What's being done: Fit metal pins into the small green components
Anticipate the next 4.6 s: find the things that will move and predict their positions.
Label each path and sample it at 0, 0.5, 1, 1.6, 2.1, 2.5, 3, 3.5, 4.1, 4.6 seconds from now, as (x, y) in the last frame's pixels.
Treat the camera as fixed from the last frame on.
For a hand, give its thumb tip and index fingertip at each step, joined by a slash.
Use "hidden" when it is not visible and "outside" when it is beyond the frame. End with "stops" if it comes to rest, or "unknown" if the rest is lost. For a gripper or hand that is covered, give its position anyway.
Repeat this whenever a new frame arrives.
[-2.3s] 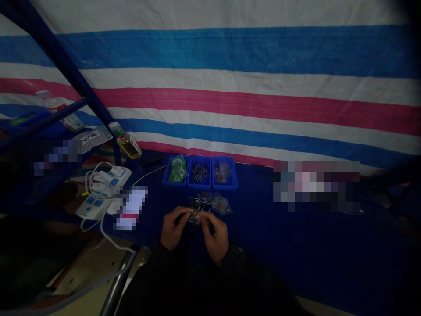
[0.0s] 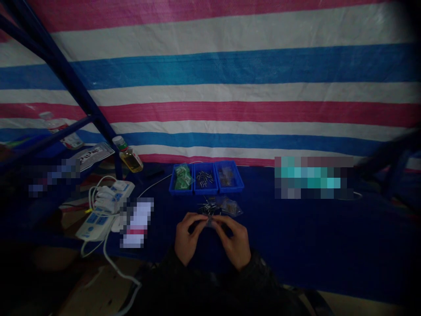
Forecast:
small clear plastic bag: (210, 222) (210, 222) (218, 204) hidden hidden hidden hidden hidden hidden hidden
metal pin: hidden hidden hidden hidden (216, 219) (208, 224) stops
left hand: (205, 222)/(208, 220) (204, 220)/(201, 222) (200, 217)/(198, 213) (199, 217)/(198, 214) (203, 220)/(202, 217) (207, 223)/(208, 224) (208, 223)/(208, 233) stops
right hand: (215, 224)/(211, 220) (222, 224)/(213, 223) (230, 209)/(226, 197) (223, 218)/(218, 213) (223, 219)/(217, 220) (213, 227)/(208, 228) stops

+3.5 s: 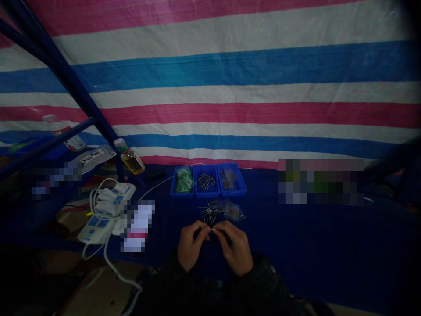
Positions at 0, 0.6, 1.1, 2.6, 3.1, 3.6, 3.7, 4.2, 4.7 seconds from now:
metal pin: (212, 229) (210, 230) (210, 230) (212, 226) (213, 230) (213, 227) (213, 227) (213, 227) (218, 185)
right hand: (217, 231)/(212, 234) (216, 229)/(214, 236) (216, 230)/(212, 234) (220, 228)/(216, 232) (217, 230)/(216, 239) (219, 227)/(216, 231) (220, 227)/(217, 231) (222, 226)/(217, 230) (222, 189)/(220, 184)

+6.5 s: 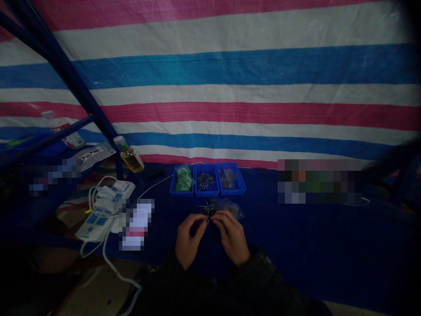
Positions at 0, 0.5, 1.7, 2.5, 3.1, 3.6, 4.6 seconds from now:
left hand: (206, 223)/(208, 220) (208, 225)/(211, 223) (206, 224)/(208, 230) (206, 224)/(208, 230) (207, 224)/(209, 232) (205, 224)/(207, 230) (201, 220)/(203, 226)
right hand: (217, 221)/(210, 221) (215, 225)/(209, 226) (215, 224)/(209, 225) (215, 224)/(210, 225) (215, 225)/(210, 228) (218, 222)/(215, 226) (227, 216)/(232, 204)

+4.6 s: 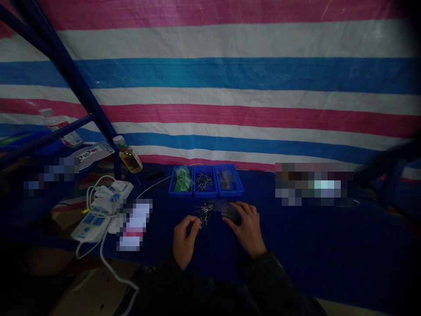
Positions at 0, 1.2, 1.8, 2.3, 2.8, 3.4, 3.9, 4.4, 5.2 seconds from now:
small clear plastic bag: (225, 209) (225, 209) (210, 225) (210, 227) (209, 227) (208, 227) (210, 228) (209, 226) (207, 224)
left hand: (199, 220)/(201, 226) (201, 220)/(202, 227) (209, 229)/(210, 231) (209, 229)/(210, 231) (208, 229)/(208, 231) (208, 229)/(205, 235) (203, 225)/(208, 223) stops
right hand: (225, 216)/(230, 205) (234, 213)/(231, 214) (215, 226)/(210, 224) (214, 228)/(211, 235) (214, 230)/(211, 235) (213, 230)/(211, 230) (218, 228)/(209, 223) (214, 227)/(210, 229) (214, 228)/(209, 225)

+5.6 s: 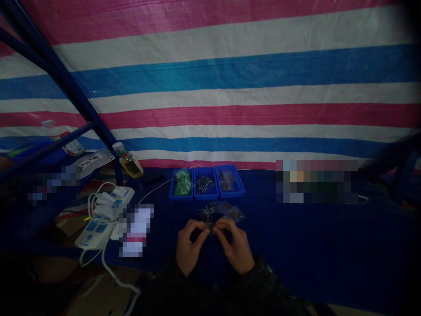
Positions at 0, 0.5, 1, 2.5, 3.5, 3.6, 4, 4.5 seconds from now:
small clear plastic bag: (211, 227) (210, 232) (211, 230) (201, 183) (214, 171) (223, 169) (227, 180) (227, 180)
left hand: (208, 230)/(208, 229) (203, 227)/(210, 227) (207, 230)/(208, 231) (202, 226)/(203, 223) (204, 226)/(205, 225) (204, 226)/(205, 226) (199, 223)/(201, 221) (200, 223)/(202, 223)
right hand: (217, 230)/(215, 227) (220, 232)/(213, 229) (217, 230)/(214, 232) (206, 186)/(202, 185) (219, 168)/(218, 165) (227, 166)/(228, 163) (216, 206)/(212, 204) (217, 210)/(212, 209)

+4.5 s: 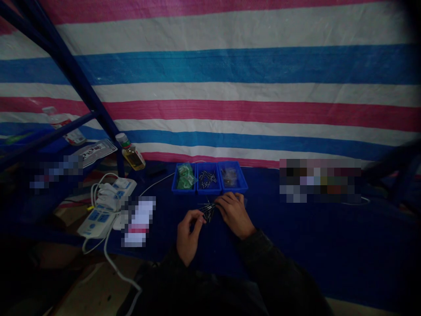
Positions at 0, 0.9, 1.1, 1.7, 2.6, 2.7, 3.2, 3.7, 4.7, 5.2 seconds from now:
right hand: (219, 205)/(214, 204) (218, 224)/(214, 219) (217, 225)/(209, 219) (217, 222)/(213, 224) (217, 220)/(214, 222) (217, 220)/(215, 220) (219, 223)/(212, 218) (215, 222)/(215, 219) (217, 221)/(216, 220) (218, 222)/(212, 218)

